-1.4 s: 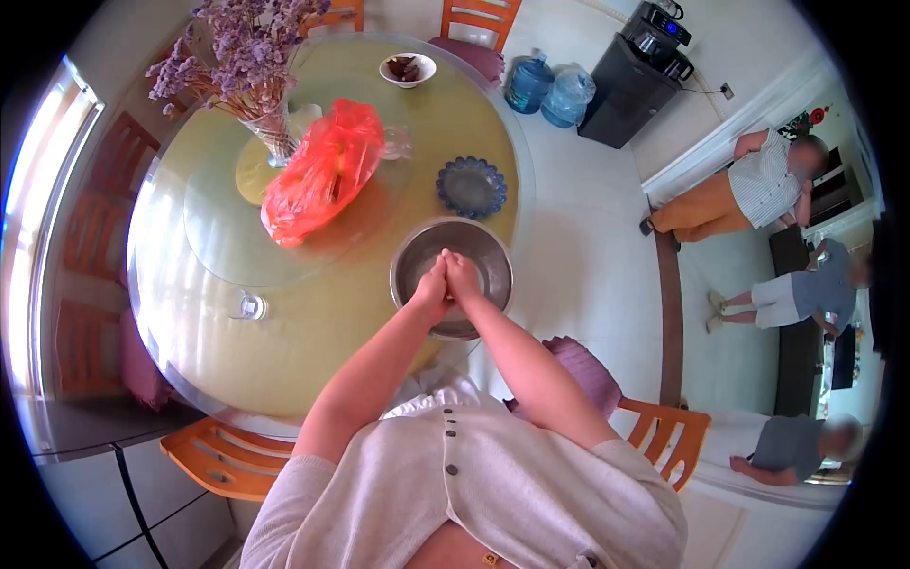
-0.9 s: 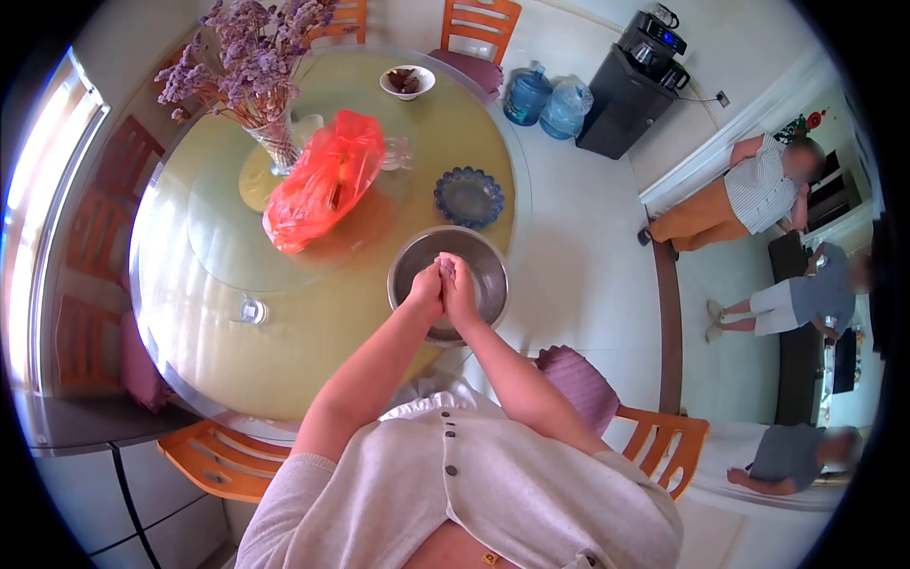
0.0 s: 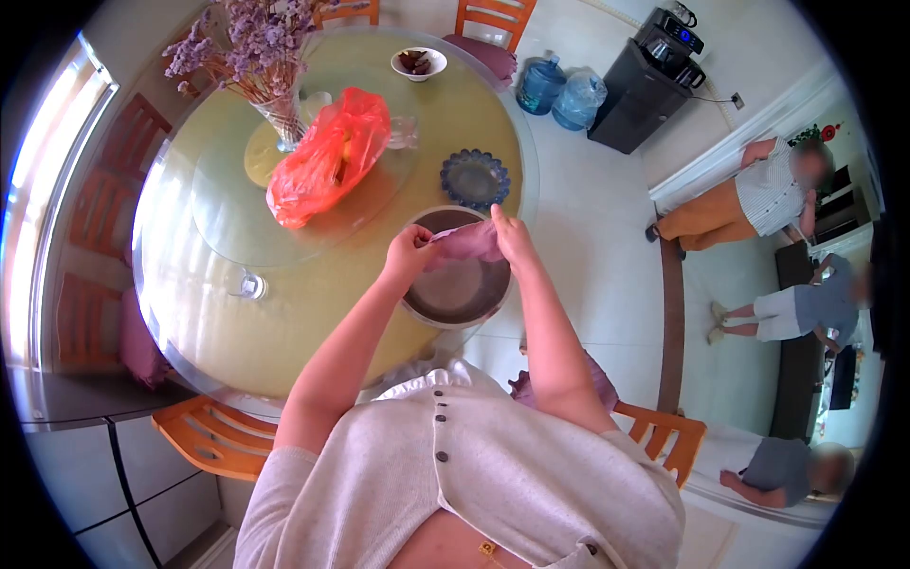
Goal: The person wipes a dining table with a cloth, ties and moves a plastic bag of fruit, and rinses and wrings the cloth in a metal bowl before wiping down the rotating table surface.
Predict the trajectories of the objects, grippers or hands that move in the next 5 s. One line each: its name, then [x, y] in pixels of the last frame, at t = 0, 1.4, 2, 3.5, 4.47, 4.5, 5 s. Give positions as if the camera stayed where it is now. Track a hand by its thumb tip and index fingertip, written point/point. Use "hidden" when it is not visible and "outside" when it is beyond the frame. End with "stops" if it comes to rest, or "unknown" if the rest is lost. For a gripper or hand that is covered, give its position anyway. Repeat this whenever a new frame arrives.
pink cloth: [466, 243] [320, 340] [360, 280] [355, 350] [340, 369] [351, 368] [307, 368]
left hand: [439, 242]/[434, 242] [297, 346]/[290, 328] [262, 352]/[255, 334] [358, 403]/[342, 378] [296, 410]/[290, 381] [295, 408]/[288, 378] [319, 414]/[304, 383]
right hand: [492, 207]/[486, 232] [348, 327]/[352, 311] [345, 265]/[375, 235] [344, 382]/[337, 352] [332, 373]/[339, 346] [344, 370]/[355, 342] [310, 383]/[308, 356]

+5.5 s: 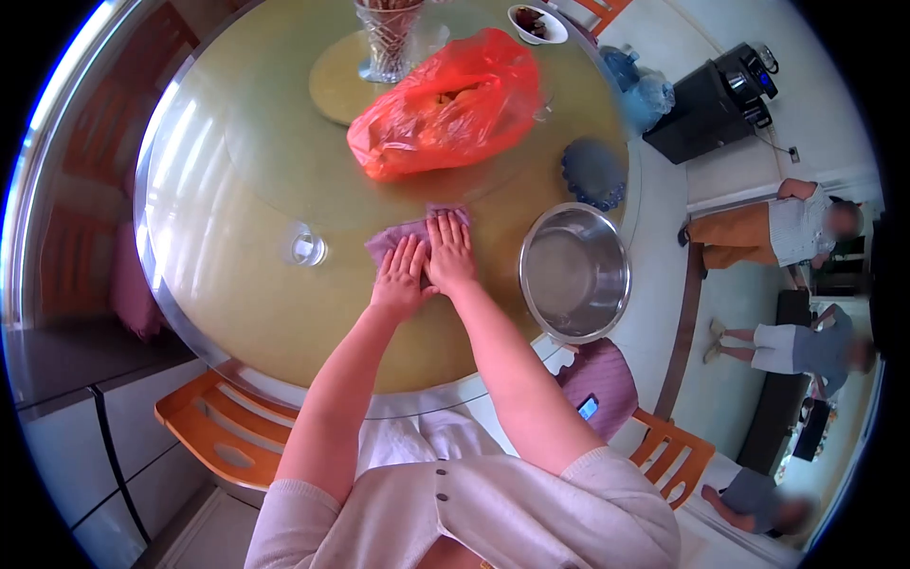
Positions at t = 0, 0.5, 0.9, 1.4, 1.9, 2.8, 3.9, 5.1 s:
pink cloth: [419, 238] [453, 302] [380, 304] [323, 384] [306, 382] [268, 379] [446, 251] [401, 330]
left hand: [437, 289]/[420, 243] [455, 369]/[452, 323] [364, 354]/[359, 321] [280, 397]/[290, 379] [272, 397]/[272, 369] [285, 415]/[285, 384] [373, 369]/[361, 337] [262, 361]/[246, 321]
right hand: [425, 251]/[435, 216] [453, 328]/[471, 296] [361, 333]/[376, 296] [341, 408]/[327, 380] [304, 409]/[297, 379] [284, 407]/[273, 390] [420, 253]/[446, 217] [369, 337]/[398, 313]

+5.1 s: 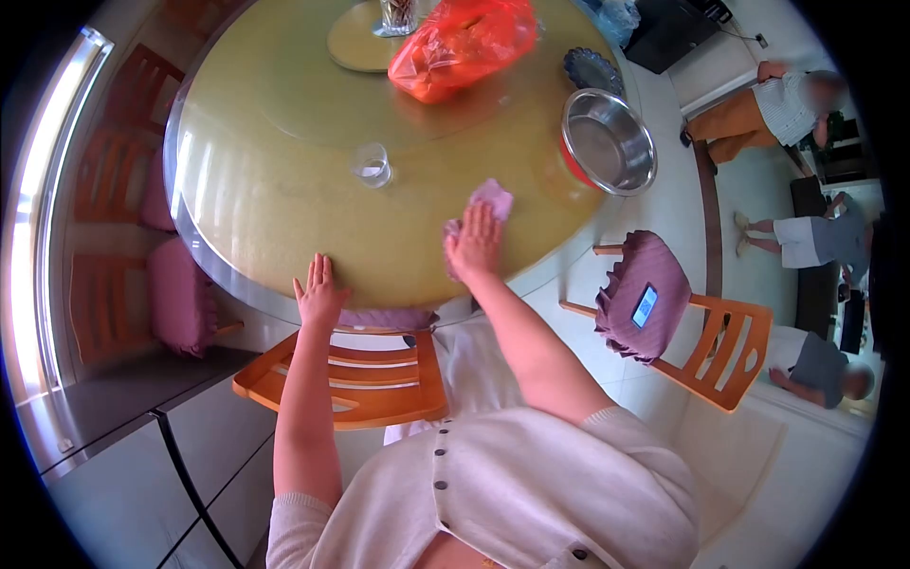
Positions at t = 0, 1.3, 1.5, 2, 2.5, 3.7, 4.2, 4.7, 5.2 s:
pink cloth: [479, 219] [463, 245] [534, 221] [503, 143] [498, 191] [530, 249] [529, 252] [533, 247] [460, 264]
right hand: [451, 234]/[473, 204] [460, 283]/[457, 245] [519, 244]/[521, 209] [479, 149]/[496, 121] [482, 217]/[490, 181] [500, 277]/[520, 241] [500, 282]/[521, 247] [501, 273]/[526, 240] [450, 300]/[454, 260]

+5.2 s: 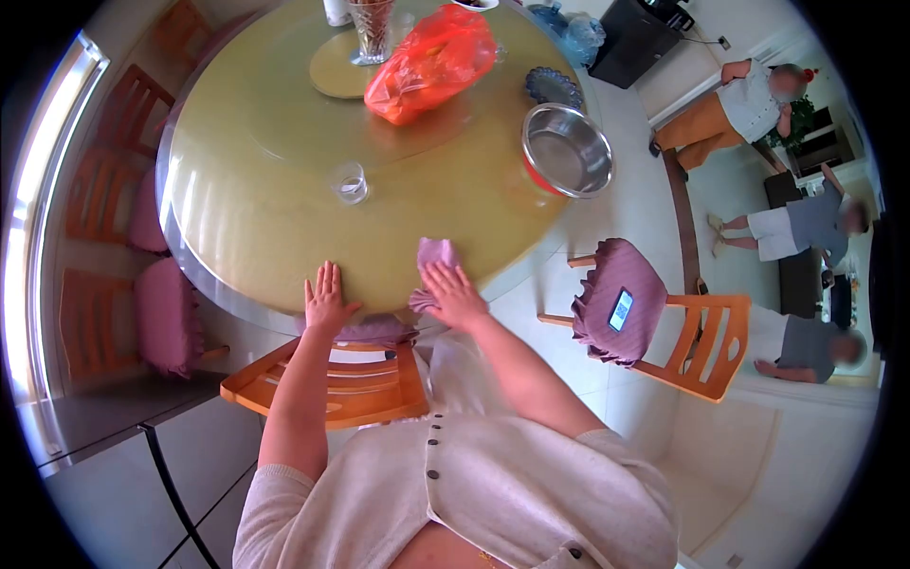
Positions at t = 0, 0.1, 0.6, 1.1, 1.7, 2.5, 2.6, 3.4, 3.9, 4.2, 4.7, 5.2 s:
pink cloth: [434, 270] [455, 252] [371, 241] [382, 233] [382, 287] [386, 295] [358, 303] [472, 232] [467, 255] [497, 227] [492, 242] [375, 273]
right hand: [426, 305]/[428, 267] [442, 289]/[445, 252] [371, 282]/[360, 247] [373, 272]/[372, 235] [367, 324]/[377, 286] [395, 329]/[378, 309] [363, 333]/[350, 314] [444, 229]/[474, 215] [458, 285]/[461, 254] [468, 227]/[496, 214] [474, 268]/[488, 237] [360, 312]/[368, 274]

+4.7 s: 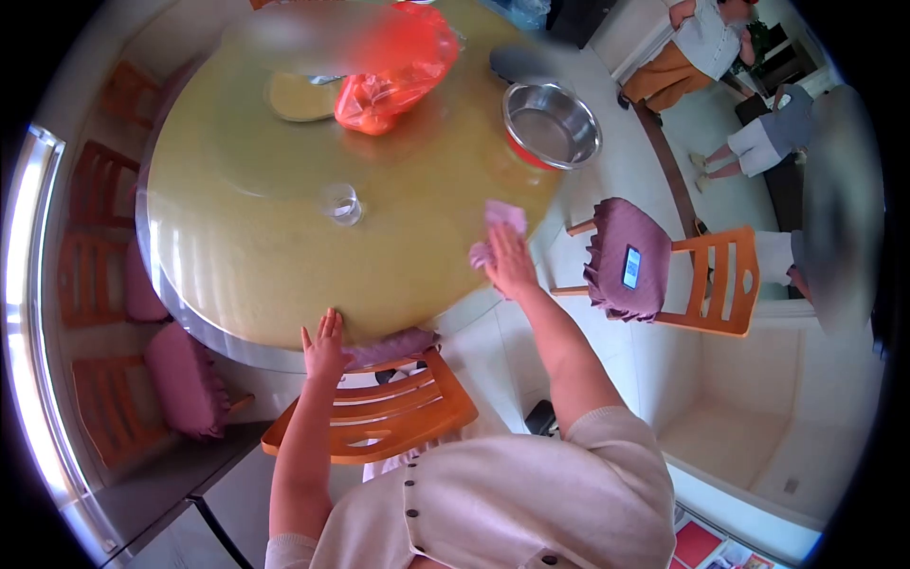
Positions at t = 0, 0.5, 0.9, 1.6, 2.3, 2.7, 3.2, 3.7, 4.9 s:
pink cloth: [499, 232] [390, 291] [380, 301] [239, 317] [306, 332] [404, 305] [431, 298] [341, 323] [510, 203]
left hand: [349, 358]/[335, 313] [383, 345]/[377, 311] [386, 361]/[379, 328] [255, 368]/[240, 339] [324, 379]/[312, 355] [411, 365]/[407, 333] [426, 364]/[423, 327] [353, 378]/[331, 345] [512, 234]/[494, 207]
right hand: [487, 261]/[493, 228] [385, 333]/[384, 293] [380, 346]/[380, 304] [246, 357]/[234, 322] [328, 369]/[305, 343] [422, 345]/[405, 315] [442, 339]/[429, 303] unknown

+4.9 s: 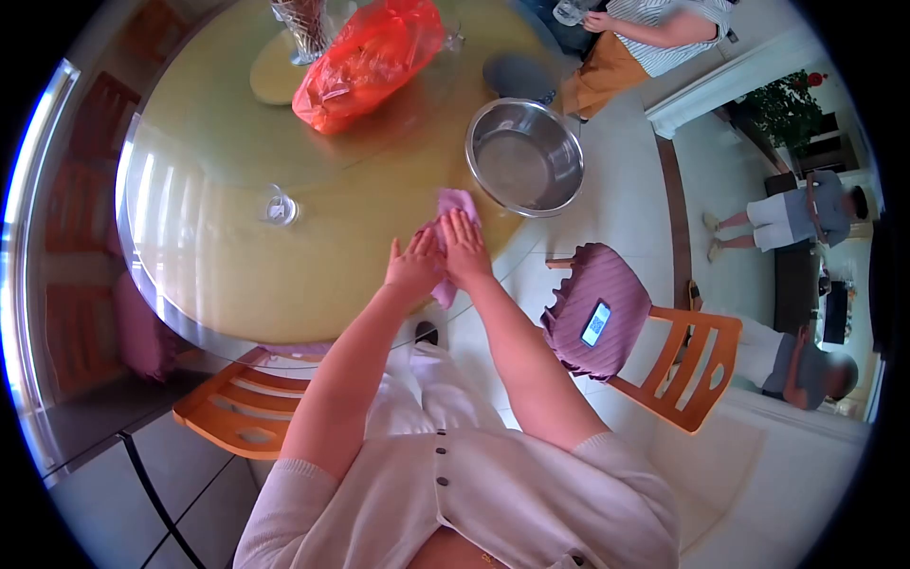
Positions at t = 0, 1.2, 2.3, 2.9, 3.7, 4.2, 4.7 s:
pink cloth: [451, 239] [411, 182] [415, 261] [396, 229] [372, 264] [447, 244] [412, 282]
left hand: [441, 275]/[432, 239] [411, 202]/[391, 176] [423, 324]/[391, 279] [408, 300]/[381, 258] [391, 329]/[358, 288] [438, 315]/[418, 266] [408, 361]/[384, 309]
right hand: [436, 249]/[446, 215] [424, 218]/[412, 197] [418, 301]/[415, 277] [372, 265]/[379, 224] [358, 293]/[356, 258] [426, 270]/[440, 229] [391, 323]/[400, 282]

